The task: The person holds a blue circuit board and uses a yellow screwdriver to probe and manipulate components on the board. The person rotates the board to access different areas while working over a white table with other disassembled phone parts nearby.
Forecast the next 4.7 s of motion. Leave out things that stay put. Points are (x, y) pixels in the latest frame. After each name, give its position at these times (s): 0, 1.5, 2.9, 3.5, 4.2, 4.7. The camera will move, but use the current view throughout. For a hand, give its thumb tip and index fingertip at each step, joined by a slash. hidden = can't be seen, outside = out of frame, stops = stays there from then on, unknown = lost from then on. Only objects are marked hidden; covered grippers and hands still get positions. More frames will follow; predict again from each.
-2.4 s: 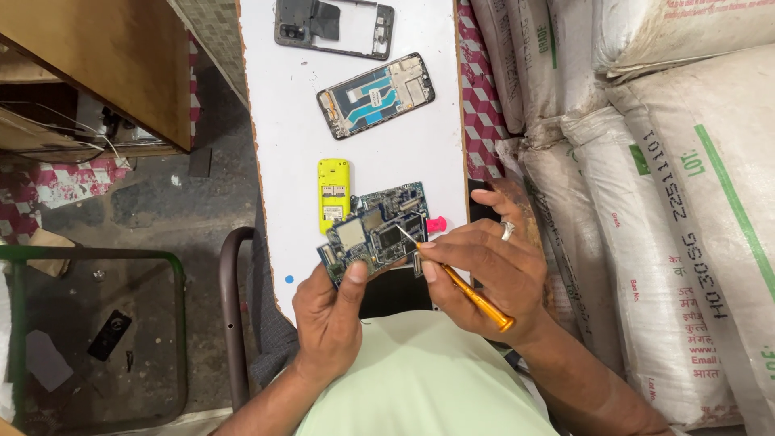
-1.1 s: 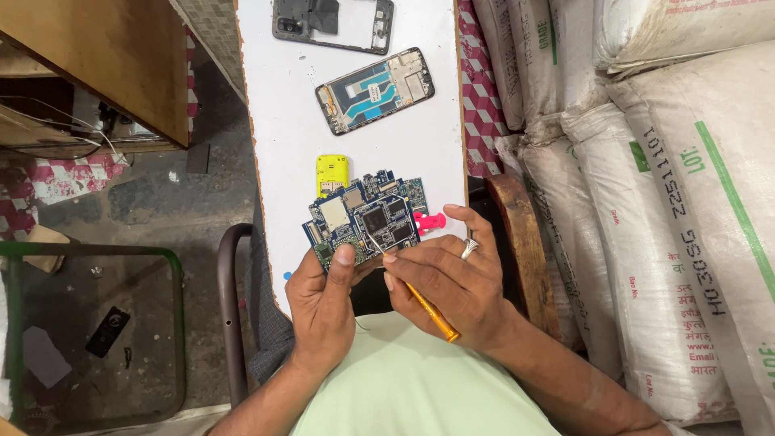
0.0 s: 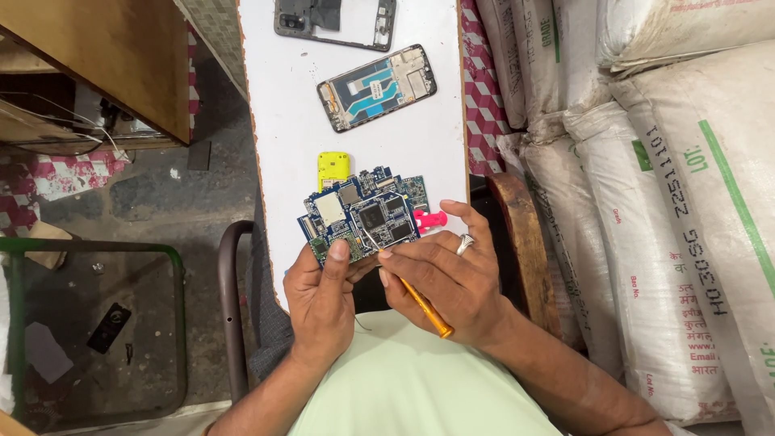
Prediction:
blue circuit board: (360, 218) (367, 227) (372, 248) (375, 251) (389, 257) (356, 246)
yellow screwdriver: (417, 297) (451, 276) (458, 264) (466, 262) (466, 248) (445, 278)
small metal cover plate: (349, 194) (364, 203) (374, 217) (373, 226) (386, 229) (379, 221)
left hand: (337, 249)/(358, 234) (348, 256)/(366, 235) (347, 244)/(368, 243) (359, 264)/(370, 256) (381, 266)/(359, 222) (341, 241)/(329, 214)
right hand: (382, 271)/(385, 258) (414, 254)/(411, 243) (418, 256)/(417, 241) (419, 255)/(419, 244) (426, 246)/(420, 236) (405, 283)/(406, 268)

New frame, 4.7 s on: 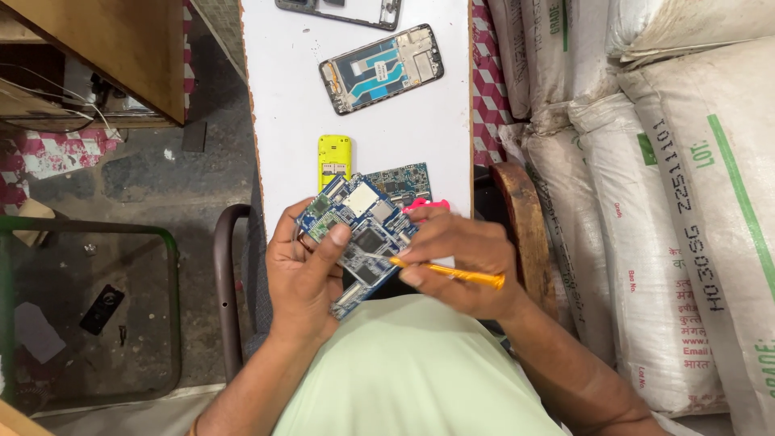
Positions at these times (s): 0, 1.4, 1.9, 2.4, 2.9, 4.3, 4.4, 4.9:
blue circuit board: (357, 236) (371, 266) (375, 259) (368, 246) (375, 251) (371, 250) (372, 248) (368, 236)
yellow screwdriver: (448, 270) (495, 253) (482, 222) (474, 228) (474, 226) (453, 233) (449, 237) (437, 234)
small metal cover plate: (381, 211) (396, 264) (401, 251) (393, 231) (401, 241) hidden hidden hidden
left hand: (342, 230)/(330, 202) (359, 267)/(355, 241) (368, 256)/(367, 229) (361, 243)/(356, 222) (367, 251)/(363, 228) (364, 253)/(358, 232) (363, 252)/(358, 231) (353, 241)/(350, 220)
right hand: (407, 274)/(408, 259) (453, 244)/(447, 255) (448, 217)/(444, 231) (437, 219)/(439, 231) (437, 223)/(436, 234) (411, 253)/(416, 214) (405, 259)/(407, 216) (393, 245)/(402, 205)

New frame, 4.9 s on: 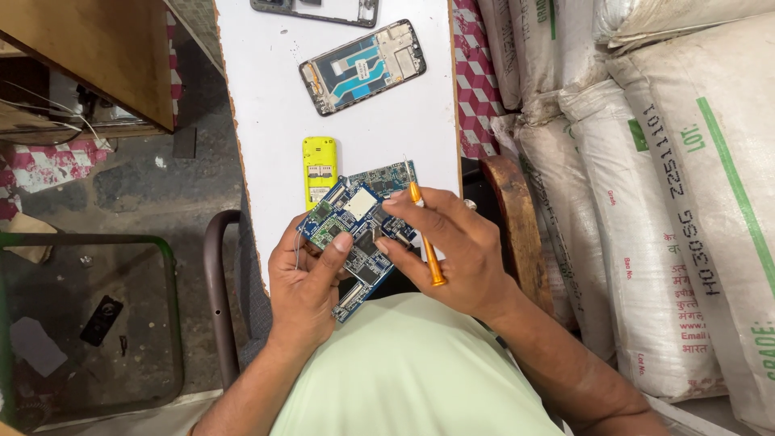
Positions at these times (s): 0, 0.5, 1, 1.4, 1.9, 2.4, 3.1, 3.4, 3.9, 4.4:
blue circuit board: (357, 235) (351, 233) (317, 217) (330, 222) (359, 235) (392, 233) (372, 234) stops
yellow screwdriver: (424, 230) (429, 259) (466, 222) (463, 196) (446, 217) (459, 205) (504, 251) (450, 266) (445, 257) (436, 259)
small metal cover plate: hidden hidden (432, 220) (408, 196) (371, 161) stops
left hand: (341, 241)/(339, 219) (337, 235)/(336, 212) (301, 218)/(298, 200) (313, 220)/(313, 206) (341, 234)/(341, 216) (358, 245)/(341, 205) (348, 227)/(349, 200) (353, 235)/(357, 199) stops
right hand: (380, 243)/(387, 203) (386, 250)/(391, 245) (435, 226)/(438, 215) (433, 193)/(440, 186) (413, 222)/(409, 203) (422, 211)/(420, 194) (473, 222)/(437, 198) (415, 254)/(418, 236) (407, 248)/(408, 233) (396, 245)/(400, 230)

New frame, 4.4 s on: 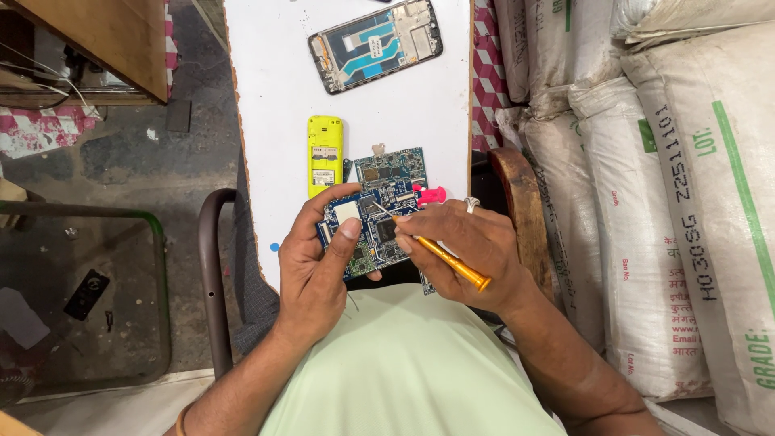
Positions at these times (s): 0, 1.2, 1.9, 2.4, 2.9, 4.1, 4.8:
blue circuit board: (375, 228) (382, 246) (384, 244) (381, 247) stops
yellow screwdriver: (441, 253) (460, 224) (460, 226) (458, 228) (469, 252) (456, 262) (455, 256)
left hand: (351, 224)/(357, 189) (354, 224)/(370, 198) (367, 230)/(371, 206) (365, 229)/(369, 207) (352, 221)/(365, 201) stops
right hand: (400, 237)/(406, 222) (428, 219)/(425, 203) (429, 221)/(429, 205) (426, 224)/(426, 208) (443, 234)/(439, 219) (420, 256)/(419, 244) (419, 254)/(414, 243)

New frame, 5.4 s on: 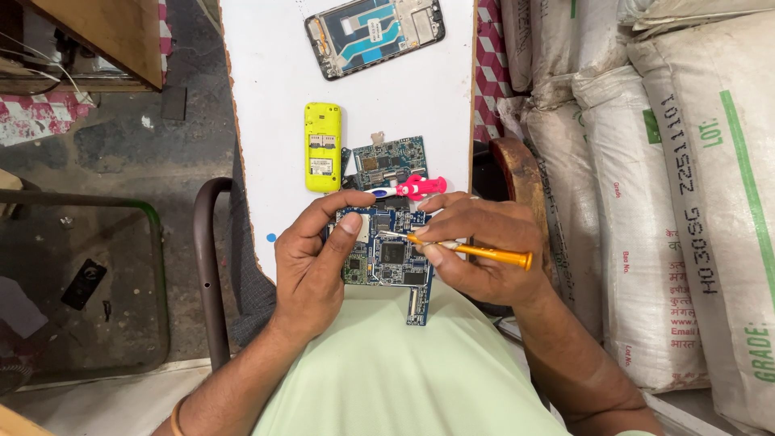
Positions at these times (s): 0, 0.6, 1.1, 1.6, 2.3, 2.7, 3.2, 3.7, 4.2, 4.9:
yellow screwdriver: (467, 248) (458, 250) (450, 254) (478, 252) (466, 244) (474, 238) (466, 247) (460, 244) (471, 244) (463, 237)
left hand: (351, 221)/(369, 202) (351, 221)/(370, 200) (348, 219)/(367, 200) (360, 233)/(367, 210) (357, 231)/(368, 208) (359, 230)/(366, 202) (362, 229)/(366, 198) (362, 232)/(367, 200) (365, 239)/(369, 208) (372, 241)/(374, 220)
right hand: (430, 249)/(426, 238) (420, 248)/(419, 237) (413, 249)/(412, 236) (437, 248)/(436, 233) (423, 247)/(420, 230) (435, 236)/(434, 220) (428, 244)/(429, 223) (426, 246)/(423, 230) (432, 247)/(429, 230) (430, 247)/(423, 232)

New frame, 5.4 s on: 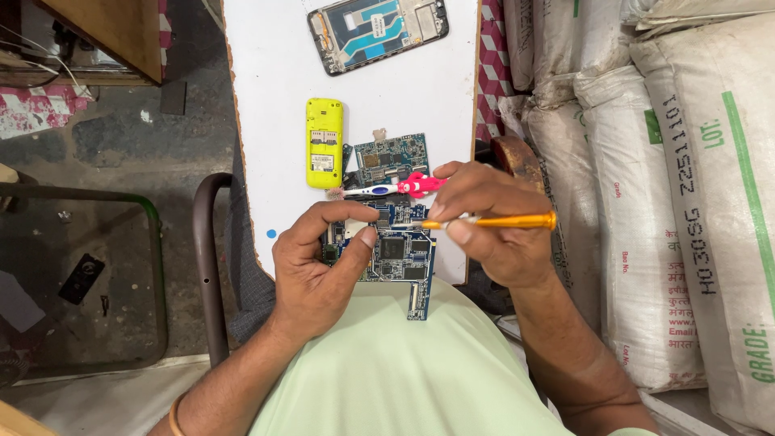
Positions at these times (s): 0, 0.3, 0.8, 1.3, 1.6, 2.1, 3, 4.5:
yellow screwdriver: (487, 222) (523, 206) (429, 256) (486, 222) (474, 226) (442, 233) (468, 243) (513, 268)
left hand: (369, 234)/(372, 218) (372, 236)/(371, 207) (374, 238)/(372, 191) (385, 243)/(380, 224) (392, 245)/(387, 226) (382, 242)/(382, 237) (368, 229)/(372, 222) (371, 220)/(382, 213)
right hand: (453, 227)/(444, 218) (495, 192)/(466, 193) (387, 233)/(389, 216) (428, 217)/(420, 212) (406, 229)/(404, 221) (398, 233)/(398, 232) (424, 222)/(425, 212) (440, 301)/(442, 282)

